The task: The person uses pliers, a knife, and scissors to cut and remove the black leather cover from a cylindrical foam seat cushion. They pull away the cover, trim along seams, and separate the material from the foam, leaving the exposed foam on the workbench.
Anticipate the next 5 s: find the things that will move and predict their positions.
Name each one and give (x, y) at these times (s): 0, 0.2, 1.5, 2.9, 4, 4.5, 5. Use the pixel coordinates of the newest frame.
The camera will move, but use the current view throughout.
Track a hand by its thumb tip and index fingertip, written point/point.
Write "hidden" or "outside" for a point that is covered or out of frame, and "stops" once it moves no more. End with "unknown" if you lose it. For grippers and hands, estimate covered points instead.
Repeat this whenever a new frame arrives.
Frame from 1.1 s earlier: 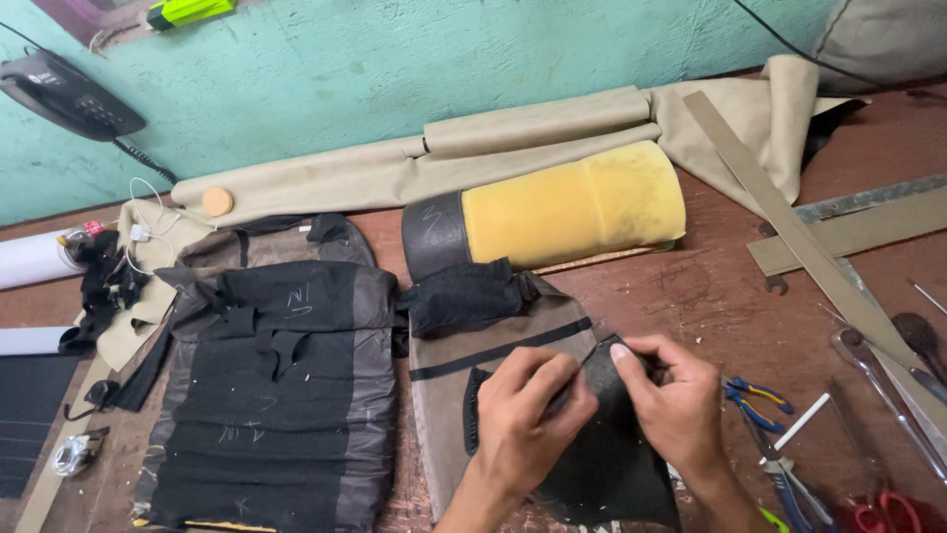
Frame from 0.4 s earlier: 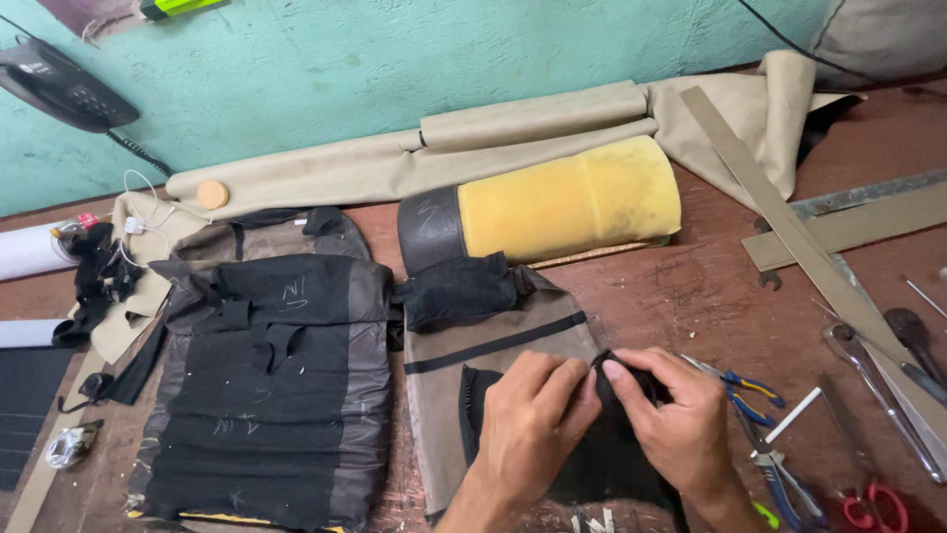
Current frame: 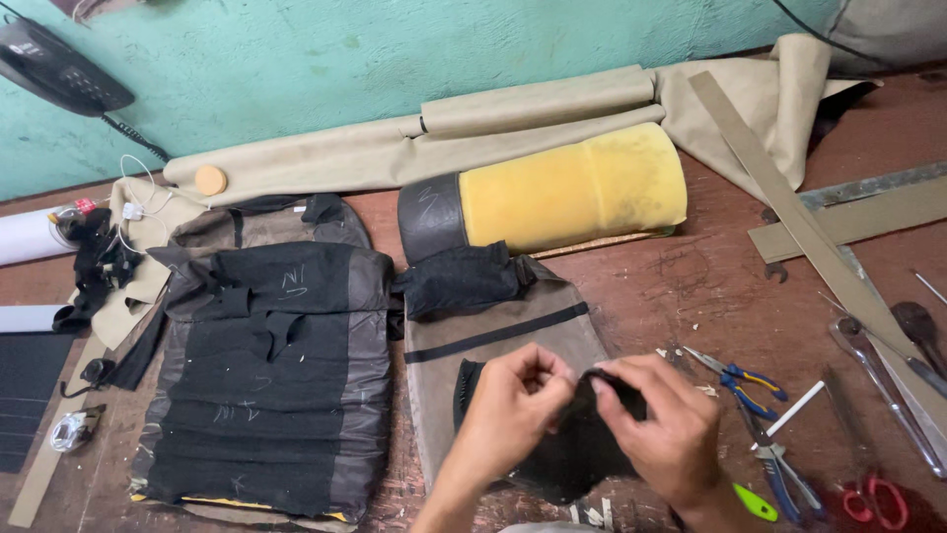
black leather cover piece: (574, 441) (569, 438) (591, 445) (621, 449) (626, 452) stops
left hand: (571, 377)/(565, 382) (564, 380)/(565, 386) (580, 409)/(591, 367) (607, 376)/(609, 362) (616, 403)/(606, 375) (625, 384)/(626, 372) (624, 384)/(621, 372)
right hand: (597, 381)/(607, 364) (595, 388)/(605, 372) (615, 388)/(622, 367) (646, 377)/(647, 344) (668, 373)/(672, 341) (658, 384)/(661, 356) (658, 390)/(657, 357)

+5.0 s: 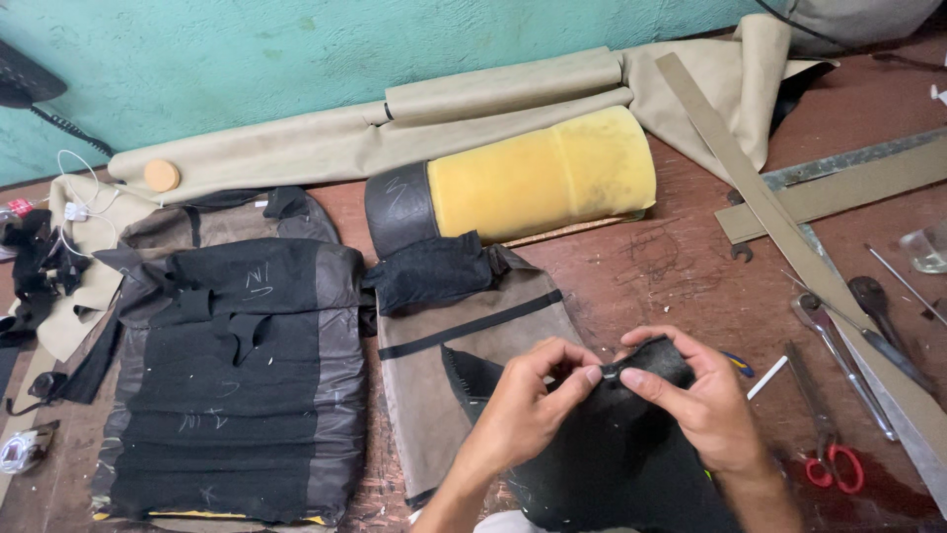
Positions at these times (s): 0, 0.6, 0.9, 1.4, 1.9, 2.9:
black leather cover piece: (607, 441) (637, 432) (619, 431) (610, 441) (610, 442) (618, 447)
left hand: (595, 373)/(592, 361) (624, 453)/(620, 417) (598, 359)/(599, 346) (593, 367)/(595, 365) (591, 372)/(598, 368) (601, 376)/(603, 376)
right hand: (629, 376)/(628, 343) (661, 350)/(663, 325) (651, 361)/(659, 330) (630, 373)/(634, 323) (628, 375)/(628, 323) (638, 385)/(628, 331)

